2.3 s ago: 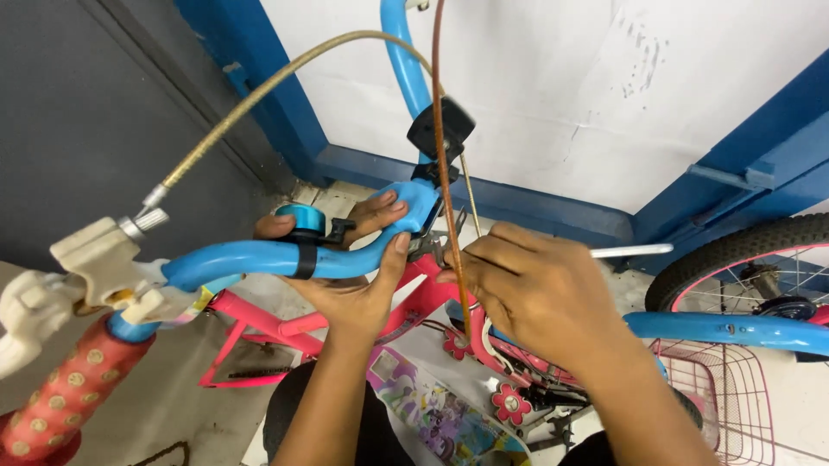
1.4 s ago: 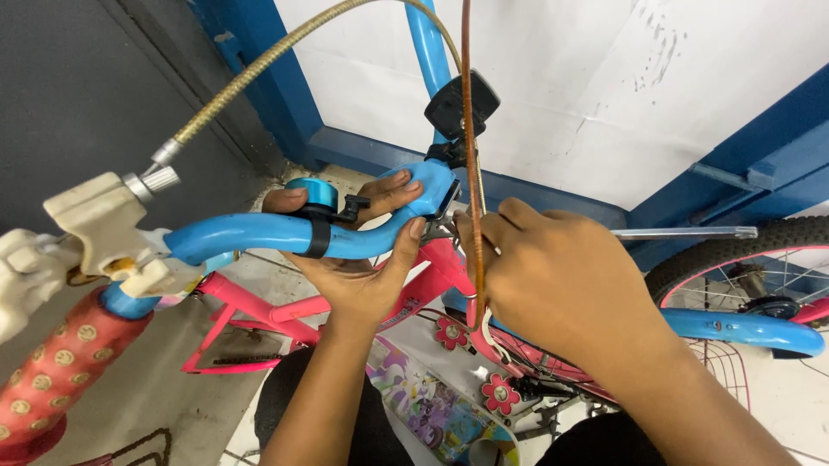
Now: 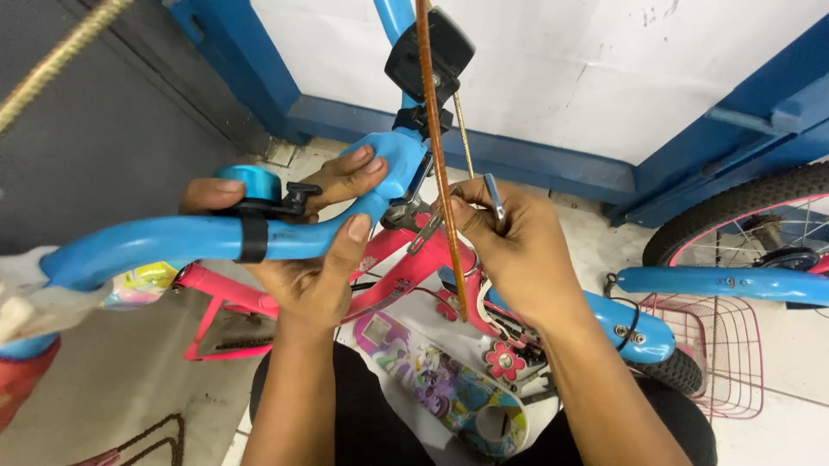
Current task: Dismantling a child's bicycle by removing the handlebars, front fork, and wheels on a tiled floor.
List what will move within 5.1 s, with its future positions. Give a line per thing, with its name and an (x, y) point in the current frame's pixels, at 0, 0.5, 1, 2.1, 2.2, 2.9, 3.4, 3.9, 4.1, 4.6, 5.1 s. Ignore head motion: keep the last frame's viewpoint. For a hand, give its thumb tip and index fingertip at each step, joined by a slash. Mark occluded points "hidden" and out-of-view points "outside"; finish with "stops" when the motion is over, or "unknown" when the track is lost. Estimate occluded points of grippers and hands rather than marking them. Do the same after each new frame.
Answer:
pink child's bicycle with blue handlebars: (434, 252) (454, 271) (481, 244) (451, 266) (457, 262) (450, 257) (446, 272) (441, 256) (426, 249) (410, 240) (408, 234)
long silver hex key: (496, 205) (512, 254) (494, 293) (631, 281) (647, 272) (671, 199) (654, 253) (632, 154) (610, 151) (547, 124) (526, 113)
left hand: (365, 220)/(299, 181) (408, 220)/(329, 187) (416, 222)/(331, 203) (394, 223)/(300, 210) (393, 222)/(300, 207) (387, 222)/(294, 206) (392, 228)/(302, 203) (371, 217)/(277, 206) (369, 214)/(255, 193) (370, 206)/(265, 179) (364, 214)/(265, 187)
right hand: (451, 212)/(440, 216) (456, 252)/(453, 249) (462, 272)/(458, 254) (485, 256)/(464, 233) (487, 242)/(473, 228) (481, 249)/(498, 242) (485, 263)/(482, 241) (452, 206)/(458, 193) (447, 196)/(453, 197) (419, 201)/(430, 195) (417, 205)/(432, 207)

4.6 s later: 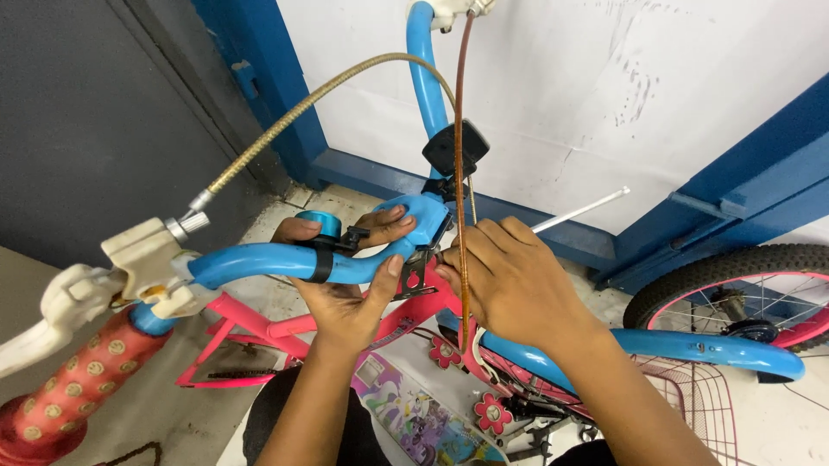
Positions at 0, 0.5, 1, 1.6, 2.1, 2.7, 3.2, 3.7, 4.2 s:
pink child's bicycle with blue handlebars: (431, 291) (430, 286) (452, 293) (462, 304) (470, 290) (460, 314) (446, 305) (417, 309) (403, 303)
long silver hex key: (557, 220) (542, 209) (495, 189) (494, 198) (508, 199) (624, 322) (632, 381) (605, 394) hidden
left hand: (401, 256)/(327, 219) (395, 261)/(324, 224) (399, 266)/(335, 252) (412, 267)/(354, 240) (409, 273)/(374, 246) (409, 277)/(346, 251) (411, 273)/(338, 242) (405, 268)/(335, 242) (397, 271)/(325, 234)
right hand: (442, 260)/(450, 256) (441, 263)/(451, 266) (473, 296)/(460, 295) (463, 288)/(460, 274) (473, 286)/(473, 270) (487, 315)/(488, 295) (477, 307)/(485, 285) (462, 297)/(474, 283) (445, 291)/(461, 288)

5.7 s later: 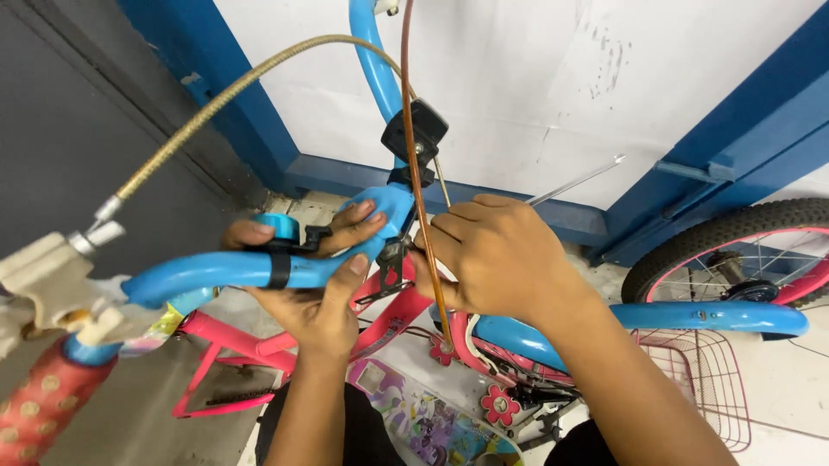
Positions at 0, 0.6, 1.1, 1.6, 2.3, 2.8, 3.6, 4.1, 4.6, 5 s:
pink child's bicycle with blue handlebars: (412, 287) (423, 288) (465, 306) (489, 326) (442, 313) (462, 308) (442, 355) (435, 346) (415, 331) (418, 316)
long silver hex key: (551, 194) (583, 186) (687, 345) (667, 385) (529, 318) (618, 361) (595, 341) (592, 347) (562, 344) (551, 349)
left hand: (365, 255)/(287, 237) (366, 261)/(286, 238) (370, 265)/(292, 241) (349, 233)/(276, 237) (337, 245)/(226, 243) (402, 253)/(413, 179) (405, 316)/(395, 213) (379, 246)/(364, 189) (377, 219)/(364, 176) (388, 179)/(363, 177)
right hand: (419, 252)/(432, 240) (451, 261)/(481, 259) (515, 336)/(537, 340) (523, 405)/(574, 368) (490, 381)/(531, 315) (498, 379)/(536, 358) (499, 408)/(514, 358) (480, 406)/(513, 361) (453, 383)/(485, 338) (470, 345)/(484, 319)

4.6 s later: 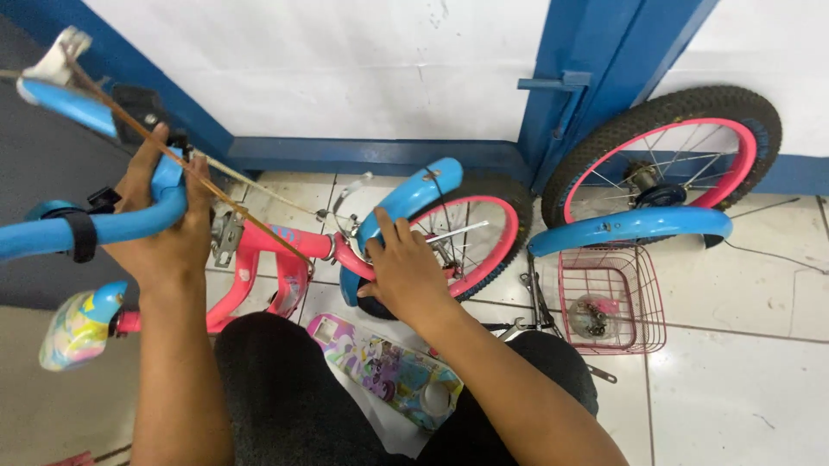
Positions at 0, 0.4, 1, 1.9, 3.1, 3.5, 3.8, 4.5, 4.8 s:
pink child's bicycle with blue handlebars: (285, 249) (297, 240) (303, 212) (312, 201) (343, 197) (352, 189) (333, 181) (286, 198) (290, 201)
long silver hex key: (447, 234) (447, 243) (448, 256) (380, 214) (413, 221) (332, 279) (351, 303) (319, 333) (323, 328)
left hand: (199, 162)/(156, 129) (206, 131)/(183, 135) (232, 92)/(211, 136) (266, 98)/(226, 85) (289, 265)/(281, 226) (257, 287)/(262, 249) (235, 306)/(231, 256) (192, 339)/(192, 296) (194, 334)/(191, 296)
right hand: (360, 291)/(377, 247) (376, 259)/(380, 233) (386, 240)/(388, 213) (380, 238)/(389, 212) (383, 245)/(395, 199) (326, 297)/(322, 260) (301, 335)/(294, 309) (291, 346)/(293, 337) (303, 344)/(294, 333)

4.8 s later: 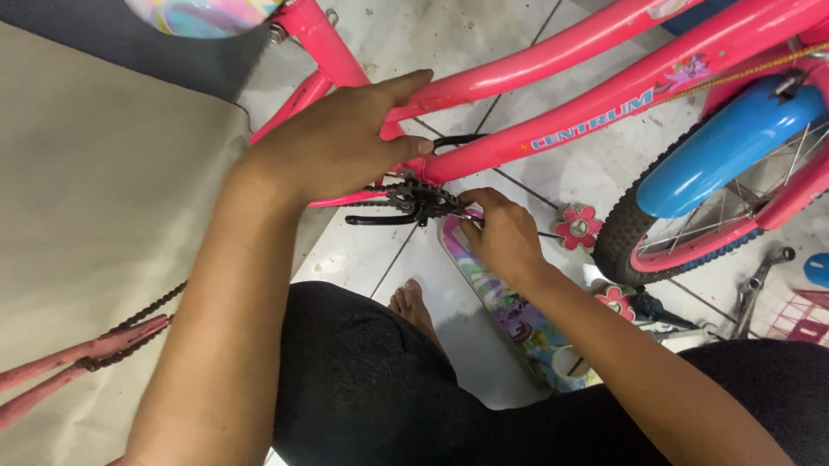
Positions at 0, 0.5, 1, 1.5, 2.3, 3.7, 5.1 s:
pink child's bicycle with blue handlebars: (719, 45) (716, 60) (697, 125) stops
long silver hex key: (505, 227) (495, 226) (512, 260) (565, 334) (564, 347) (478, 199) (540, 418)
cartoon-printed chain guard: (518, 311) (518, 311) (518, 311) (518, 311) (485, 330) (346, 230) (440, 342)
left hand: (412, 152)/(424, 77) (430, 151)/(432, 77) (445, 220)/(408, 234) (417, 362)/(424, 348) (436, 317)/(500, 307) (317, 251)/(315, 197) (391, 350)/(434, 313)
right hand: (467, 224)/(464, 202) (466, 229)/(461, 212) (485, 263)/(478, 236) (530, 336)/(518, 314) (532, 357)/(521, 331) (466, 230)/(463, 205) (511, 399)/(511, 365)

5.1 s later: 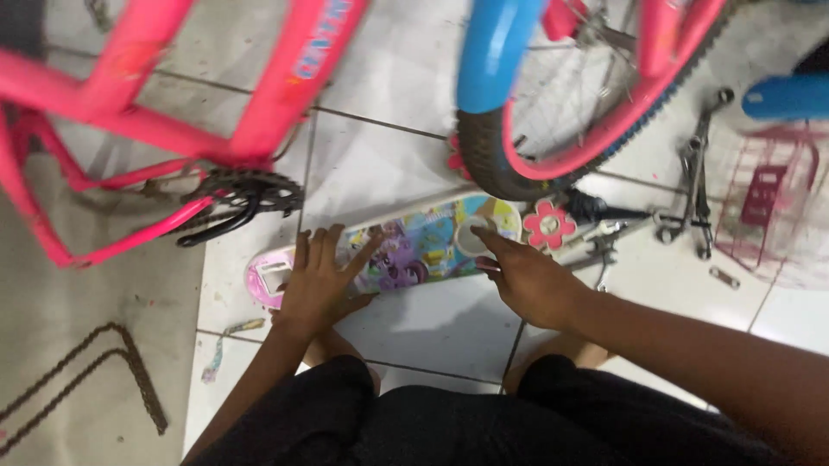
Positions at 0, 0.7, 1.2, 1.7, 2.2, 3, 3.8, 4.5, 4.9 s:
long silver hex key: (492, 269) (629, 240) (631, 243) (676, 195) (651, 202) (612, 212) stops
cartoon-printed chain guard: (389, 255) (515, 216) stops
loose wheel with pink rim and brake hub: (816, 58) (816, 58) (816, 58) (816, 58) (816, 58) (816, 58) outside outside outside
loose blue fender: (788, 97) (788, 97) (788, 97) (788, 97) (788, 97) (788, 97) outside (797, 109) (762, 102)
left hand: (368, 289)/(376, 232) (436, 298)/(450, 255) (613, 310)/(572, 299) (707, 241)/(692, 200) (786, 204)/outside outside outside unknown
right hand: (487, 266)/(476, 234) (670, 229)/(639, 235) (721, 217)/(714, 200) (754, 195)/(757, 189) outside outside outside outside unknown

